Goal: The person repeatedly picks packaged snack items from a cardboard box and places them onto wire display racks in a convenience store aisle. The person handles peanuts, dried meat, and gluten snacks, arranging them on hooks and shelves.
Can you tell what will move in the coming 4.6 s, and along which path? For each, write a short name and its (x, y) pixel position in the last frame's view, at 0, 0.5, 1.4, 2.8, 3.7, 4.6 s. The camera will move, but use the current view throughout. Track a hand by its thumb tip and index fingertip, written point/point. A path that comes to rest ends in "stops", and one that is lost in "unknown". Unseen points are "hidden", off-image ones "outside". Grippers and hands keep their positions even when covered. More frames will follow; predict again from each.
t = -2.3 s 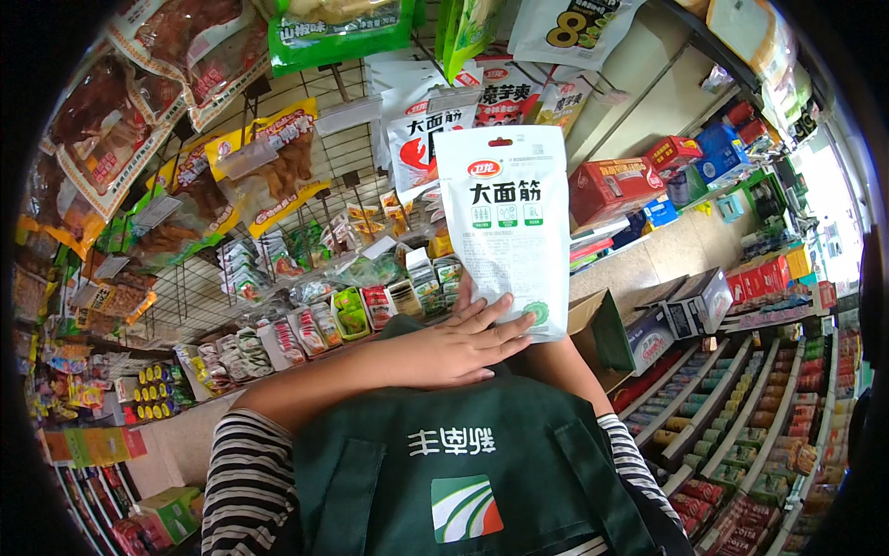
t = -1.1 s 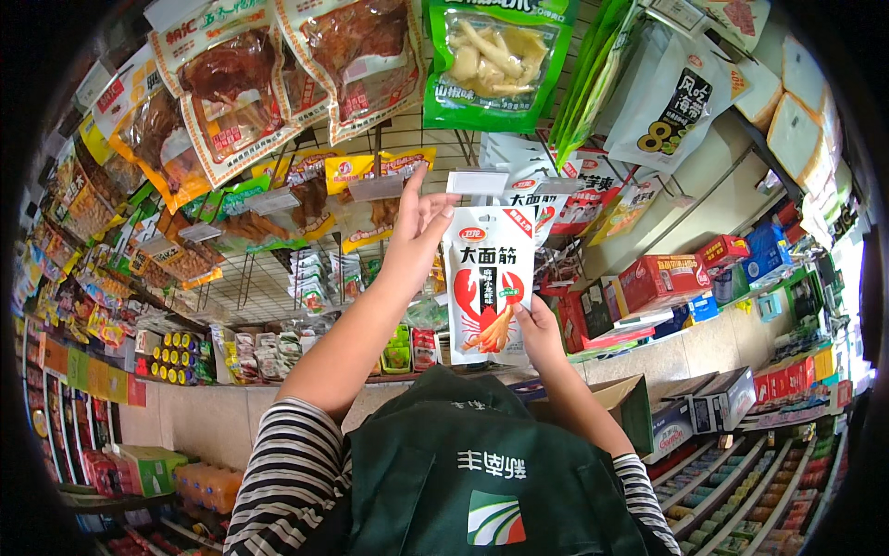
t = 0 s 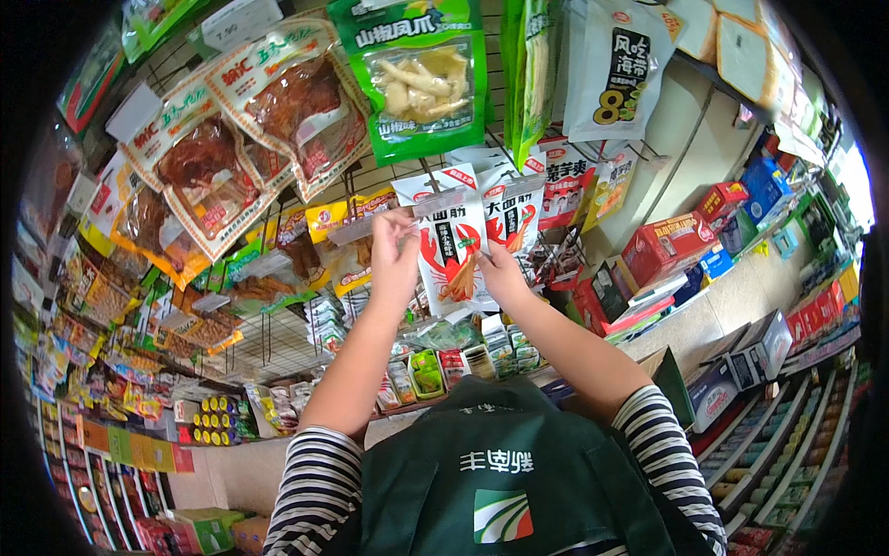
white and red gluten snack packet: (447, 242) (437, 205) stops
white and red gluten snack packet: hidden hidden hidden (635, 419) (467, 331) (502, 308)
left hand: (421, 233)/(412, 223) (460, 242)/(465, 204) (428, 330)/(442, 288) (438, 404)/(434, 385) (472, 354)/(482, 348) (444, 241)/(411, 206)
right hand: (477, 255)/(472, 244) (552, 337)/(549, 325) (585, 442)/(583, 443) (645, 417)/(652, 416) (475, 397)/(477, 384) (516, 328)/(515, 313)

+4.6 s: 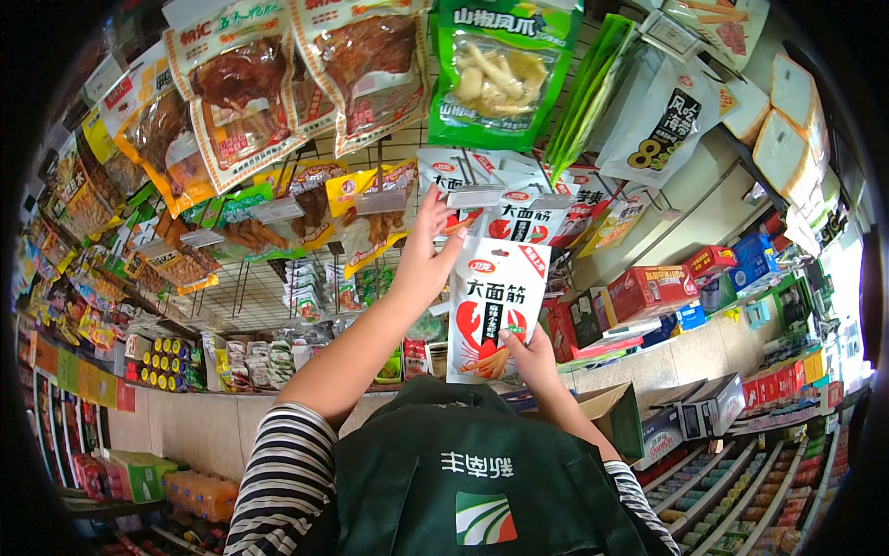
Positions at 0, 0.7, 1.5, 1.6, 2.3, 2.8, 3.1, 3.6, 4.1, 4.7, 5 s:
white and red gluten snack packet: (496, 311) (467, 259) (458, 238) (455, 239) (449, 209) stops
white and red gluten snack packet: (528, 220) (528, 220) (528, 220) (528, 220) (528, 220) (512, 231) (520, 243) (528, 298) (487, 301) (450, 317) (457, 331)
left hand: (459, 234)/(434, 192) (444, 191)/(453, 173) (443, 215)/(452, 206) (442, 220)/(451, 212) (423, 338)/(427, 324) (433, 341)/(437, 330) (441, 347)/(446, 335) (484, 346)/(478, 306) (473, 308)/(496, 311) (428, 331)/(455, 335) (434, 343)/(459, 347)
right hand: (504, 333)/(505, 318) (478, 280)/(479, 266) (469, 246)/(468, 238) (467, 243)/(466, 236) (526, 258)/(547, 241) (518, 260)/(524, 256) (532, 268)/(534, 261) (553, 325)/(550, 313) (485, 384)/(479, 361) (464, 394)/(476, 371) (464, 407)/(476, 385)

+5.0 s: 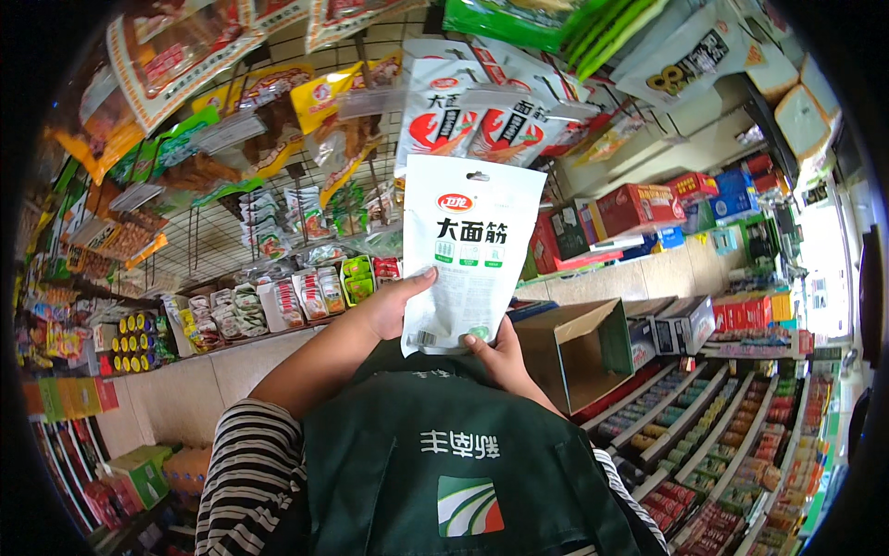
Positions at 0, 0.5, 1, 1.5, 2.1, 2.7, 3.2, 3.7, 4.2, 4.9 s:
white and red gluten snack packet: (465, 256) (562, 261) (624, 331) (541, 352) hidden hidden hidden hidden hidden hidden
white and red gluten snack packet: (514, 122) (514, 122) (514, 122) (514, 122) (514, 122) (504, 115) (533, 156) (550, 243) (542, 253) (562, 239)
left hand: (432, 269)/(458, 271) (517, 263)/(529, 264) (598, 309)/(589, 309) (538, 275)/(532, 275) (504, 171)/(489, 149) (480, 116)/(460, 104) (499, 150)/(490, 141) (517, 221)/(515, 210) (523, 267)/(518, 251) (539, 230)/(565, 243)
right hand: (467, 338)/(476, 310) (524, 327)/(566, 290) (597, 349)/(587, 339) (539, 356)/(532, 359) (548, 347)/(546, 350) (575, 357)/(572, 360) (620, 321)/(618, 315) (547, 288)/(539, 277) (544, 296)/(538, 288) (558, 304)/(597, 261)

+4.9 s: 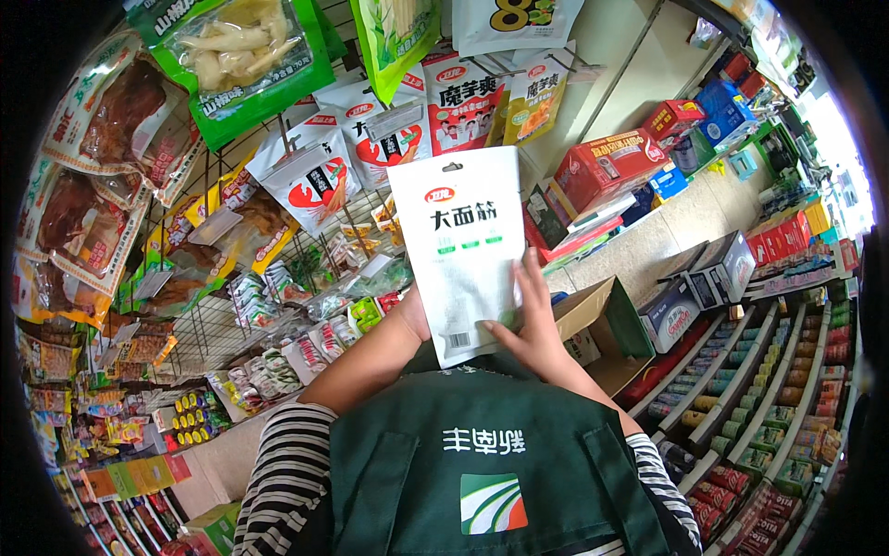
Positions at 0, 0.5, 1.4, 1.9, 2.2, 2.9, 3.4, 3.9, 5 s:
white and red gluten snack packet: (464, 254) (495, 266) (576, 352) (539, 364) (547, 361) hidden hidden hidden hidden
white and red gluten snack packet: (385, 132) (385, 132) (385, 132) (385, 132) (385, 132) (394, 139) (389, 147) (438, 213) (435, 233)
left hand: (451, 248)/(493, 249) (485, 266)/(521, 279) (455, 230)/(507, 252) (422, 233)/(462, 244) (382, 185)/(358, 164) (384, 168)/(373, 172) (392, 165)/(376, 158) (406, 235)/(404, 222) (428, 241)/(471, 240)
right hand: (492, 322)/(520, 262) (508, 333)/(525, 298) (581, 373)/(572, 371) (549, 356)/(555, 354) (562, 356)/(561, 354) (579, 349)/(577, 349) (581, 333)/(578, 332) (595, 284)/(592, 276) (486, 354)/(466, 332)

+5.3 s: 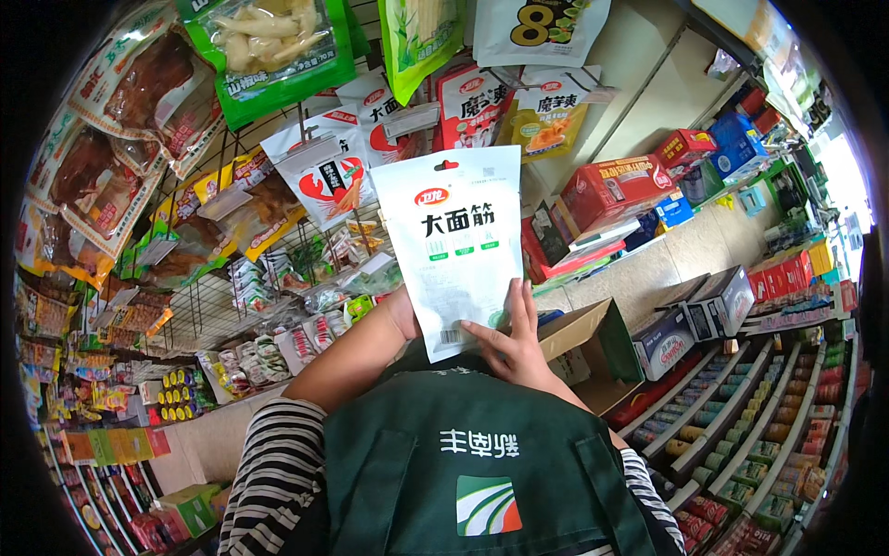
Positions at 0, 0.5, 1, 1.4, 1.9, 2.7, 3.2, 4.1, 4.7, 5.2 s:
white and red gluten snack packet: (454, 250) (491, 257) (567, 340) (541, 377) hidden hidden hidden hidden hidden hidden
white and red gluten snack packet: (389, 122) (389, 122) (389, 122) (389, 122) (389, 122) (381, 118) (389, 132) (457, 251) (513, 243) (478, 229)
left hand: (449, 253)/(488, 260) (485, 261)/(520, 275) (487, 271)/(494, 270) (393, 243)/(400, 244) (378, 216)/(372, 205) (383, 130)/(342, 120) (391, 144)/(385, 143) (416, 242)/(423, 230) (501, 305)/(499, 264) (449, 270)/(481, 266)
right hand: (488, 343)/(470, 325) (503, 345)/(512, 312) (572, 370)/(564, 359) (551, 383)/(545, 385) (550, 369)/(553, 371) (567, 374)/(565, 382) (567, 369)/(565, 368) (574, 297)/(567, 287) (510, 323)/(513, 288) (493, 367)/(480, 350)

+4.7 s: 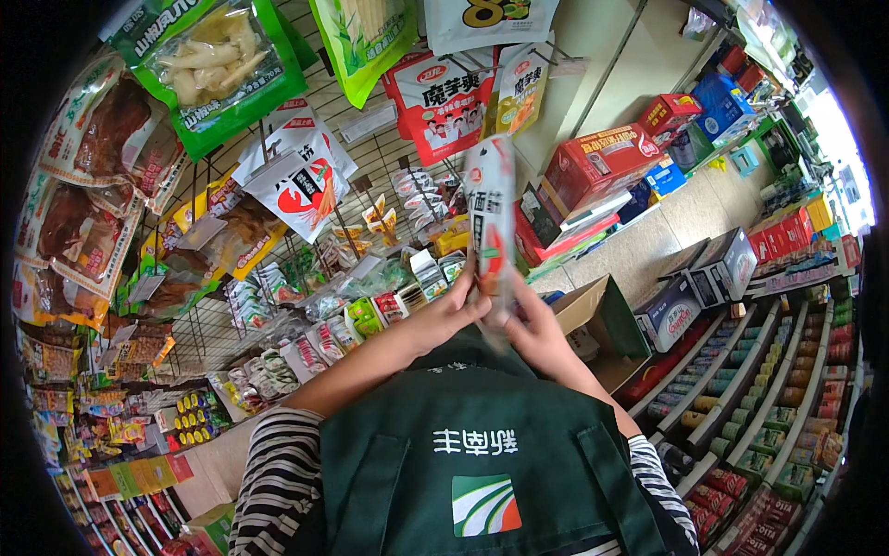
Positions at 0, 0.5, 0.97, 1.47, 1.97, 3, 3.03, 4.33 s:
white and red gluten snack packet: (490, 234) (452, 224) (461, 232) (463, 240) (505, 228) (410, 215) (411, 217) (382, 121)
left hand: (488, 298)/(484, 255) (432, 267)/(466, 259) (436, 279)/(473, 269) (470, 297)/(471, 264) (425, 226)/(394, 188) (327, 134)/(336, 111) (327, 134)/(336, 110) (402, 162)/(388, 124)
right hand: (500, 314)/(500, 278) (488, 362)/(472, 346) (490, 361)/(472, 349) (483, 354)/(493, 280) (505, 264)/(500, 253) (446, 211)/(436, 198) (447, 211)/(437, 199) (564, 315)/(559, 310)

